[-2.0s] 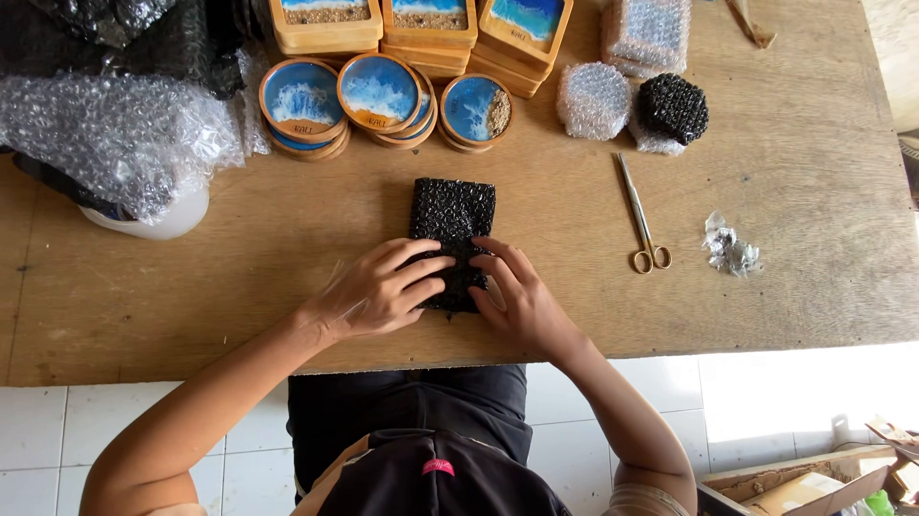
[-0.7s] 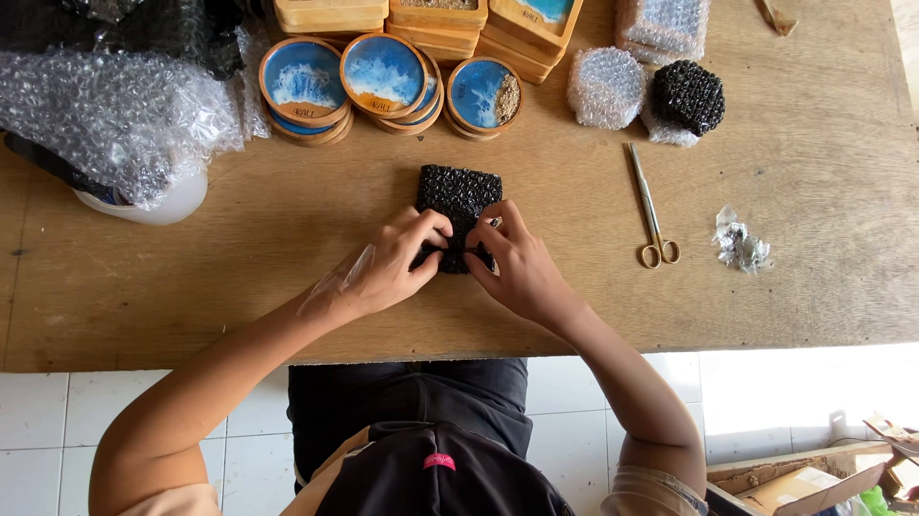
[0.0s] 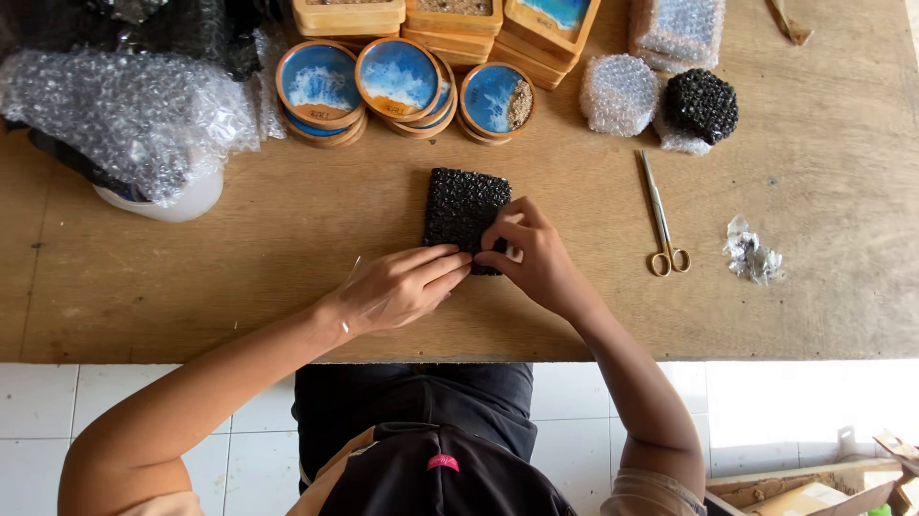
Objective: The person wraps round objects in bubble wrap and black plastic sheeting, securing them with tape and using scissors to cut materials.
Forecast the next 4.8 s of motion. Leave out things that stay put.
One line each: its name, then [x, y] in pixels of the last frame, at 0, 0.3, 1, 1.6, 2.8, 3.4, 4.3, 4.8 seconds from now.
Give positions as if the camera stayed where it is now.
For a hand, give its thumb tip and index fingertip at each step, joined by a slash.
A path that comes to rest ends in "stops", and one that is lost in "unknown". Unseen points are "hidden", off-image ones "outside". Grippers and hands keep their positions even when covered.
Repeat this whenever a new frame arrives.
clear tape strip: hidden hidden hidden [477, 237] [463, 250] stops
left hand: [449, 292]/[461, 273] [448, 289]/[463, 270] [445, 285]/[465, 273] [453, 266]/[464, 242] [454, 261]/[453, 238] [451, 259]/[451, 242] [450, 255]/[446, 256] [452, 251]/[445, 244]
right hand: [476, 258]/[486, 247] [435, 298]/[443, 279] [434, 325]/[427, 325] [487, 249]/[495, 248] [470, 248]/[481, 243] [468, 251]/[479, 244] [479, 234]/[490, 236] [470, 251]/[472, 239]

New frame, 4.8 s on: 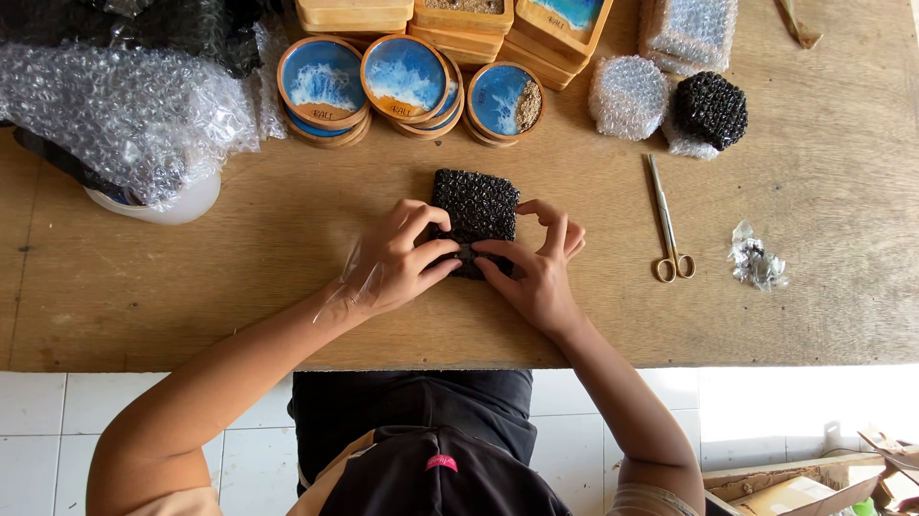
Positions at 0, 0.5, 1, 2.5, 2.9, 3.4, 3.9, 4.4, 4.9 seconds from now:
black bubble-wrapped package: [474, 224] [472, 229] [481, 212] [478, 233] [481, 248] [474, 261] [475, 243] [472, 235] [480, 238]
left hand: [456, 256]/[449, 249] [441, 231]/[423, 191] [449, 198]/[428, 152] [469, 242]/[468, 209] [473, 254]/[472, 229] [469, 259]/[476, 239] [475, 249]/[482, 231] [467, 225]/[471, 214] [472, 236]/[477, 213]
right hand: [474, 256]/[477, 245] [514, 225]/[528, 223] [509, 202]/[523, 195] [476, 259]/[494, 231] [468, 277]/[496, 252] [462, 291]/[487, 259] [486, 268]/[497, 239] [503, 236]/[532, 199] [516, 220]/[521, 211]

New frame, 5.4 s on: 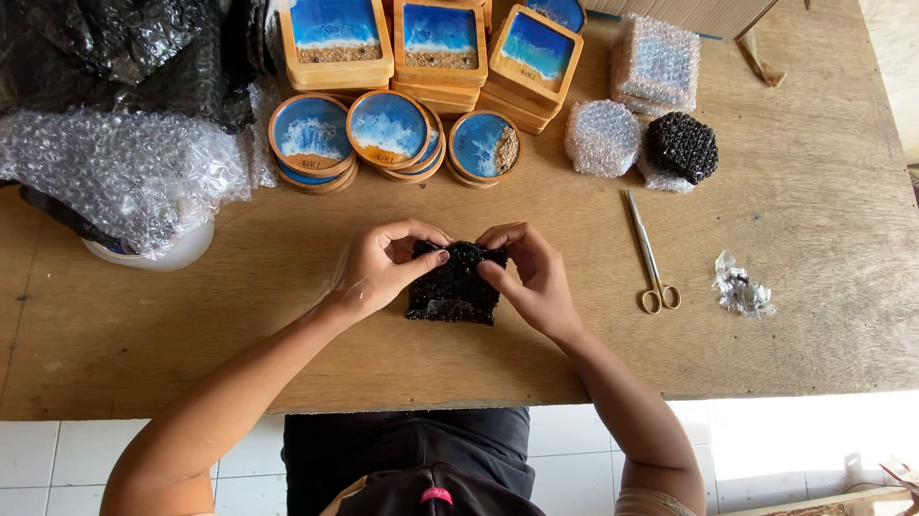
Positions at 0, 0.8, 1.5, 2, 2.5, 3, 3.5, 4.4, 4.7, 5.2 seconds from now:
black bubble-wrapped package: [455, 282] [456, 277] [455, 277] [456, 278] [458, 277] [459, 285] [460, 296] [460, 311] stops
clear tape strip: [452, 308] [458, 295] [458, 295] [457, 298] [461, 298] [462, 304] [466, 315] [466, 323] [466, 319] [476, 325]
left hand: [450, 256]/[448, 243] [444, 257]/[455, 222] [449, 258]/[454, 202] [440, 248]/[431, 220] [439, 250]/[427, 224] [442, 262]/[445, 232] [446, 271]/[440, 232] [448, 276]/[446, 249] [441, 270]/[446, 271] [444, 284]/[442, 267]
right hand: [477, 265]/[489, 247] [467, 246]/[466, 245] [482, 254]/[472, 247] [478, 252]/[493, 244] [483, 247]/[490, 238] [475, 263]/[476, 267] [476, 262]/[484, 242] [462, 269]/[461, 270] [468, 274]/[471, 282] [476, 267]/[470, 278]

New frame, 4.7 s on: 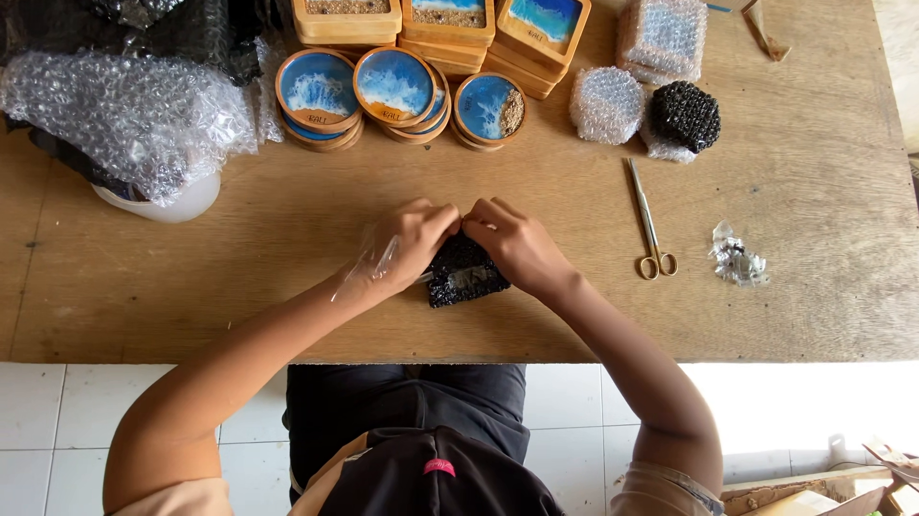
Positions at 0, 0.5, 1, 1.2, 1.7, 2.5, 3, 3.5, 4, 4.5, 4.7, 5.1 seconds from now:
black bubble-wrapped package: [465, 268] [467, 268] [473, 261] [478, 259] [481, 251] [485, 251] [484, 262] stops
clear tape strip: [468, 277] [478, 280] hidden hidden hidden [501, 265] [500, 270] [500, 269] [500, 269] [501, 274] stops
clear tape strip: hidden hidden hidden hidden hidden [471, 295] [468, 242] [464, 242] [462, 232] stops
left hand: [444, 230]/[450, 230] [447, 239]/[447, 222] [450, 245]/[462, 237] [453, 253]/[463, 241] [467, 248]/[474, 240] [453, 235]/[454, 243] [455, 249]/[451, 219] [456, 246]/[450, 216] [452, 240]/[449, 213] [461, 243]/[450, 217] [459, 245]/[446, 228] [463, 244]/[448, 233]
right hand: [472, 230]/[474, 239] [479, 223]/[473, 234] [475, 244]/[471, 242] [485, 237]/[481, 221] [415, 269]/[410, 249] [482, 299]/[494, 273] [473, 228]/[482, 222] [467, 236]/[476, 224] [467, 237]/[476, 224] [466, 227]/[478, 220] stops

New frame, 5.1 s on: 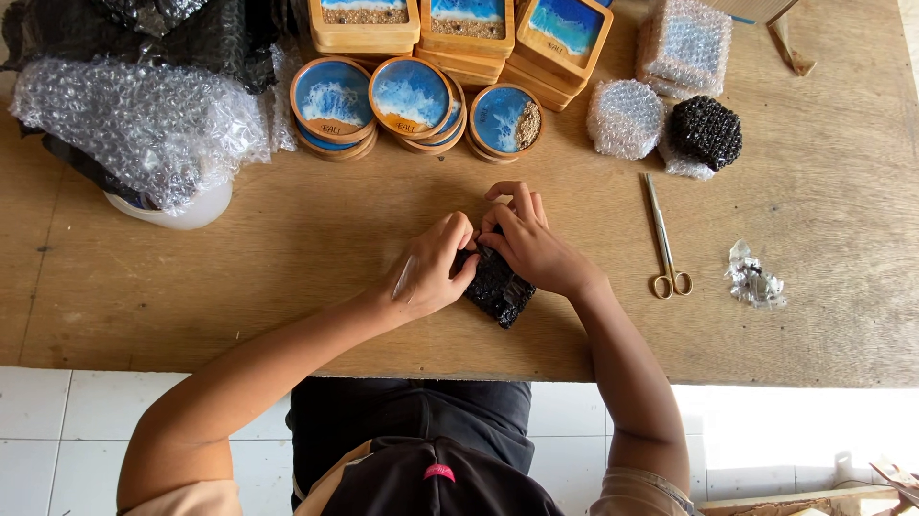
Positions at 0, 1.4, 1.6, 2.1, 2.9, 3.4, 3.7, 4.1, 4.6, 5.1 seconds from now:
black bubble-wrapped package: [497, 281] [497, 280] [496, 282] [496, 281] [510, 281] [496, 256] [492, 259] [487, 212] [483, 215] [477, 207]
clear tape strip: [511, 294] [514, 293] [514, 294] [514, 295] [527, 296] [506, 277] [501, 281] [479, 242] [480, 244] hidden
clear tape strip: [478, 247] [482, 255] [481, 253] [480, 257] [501, 253] [495, 234] [493, 235] [479, 186] [480, 186] hidden
left hand: [475, 259]/[461, 248] [477, 247]/[463, 227] [469, 236]/[459, 226] [478, 244]/[455, 226] [486, 255]/[472, 237] [487, 236]/[483, 213] [480, 233]/[483, 211] [470, 225]/[443, 163] [472, 242]/[461, 194] [455, 214]/[463, 193]
right hand: [476, 239]/[492, 234] [484, 236]/[492, 232] [483, 236]/[492, 231] [482, 236]/[493, 231] [513, 213]/[509, 225] [519, 209]/[510, 214] [517, 213]/[504, 213] [496, 229]/[510, 204] [493, 231]/[510, 216] [547, 209]/[530, 179]

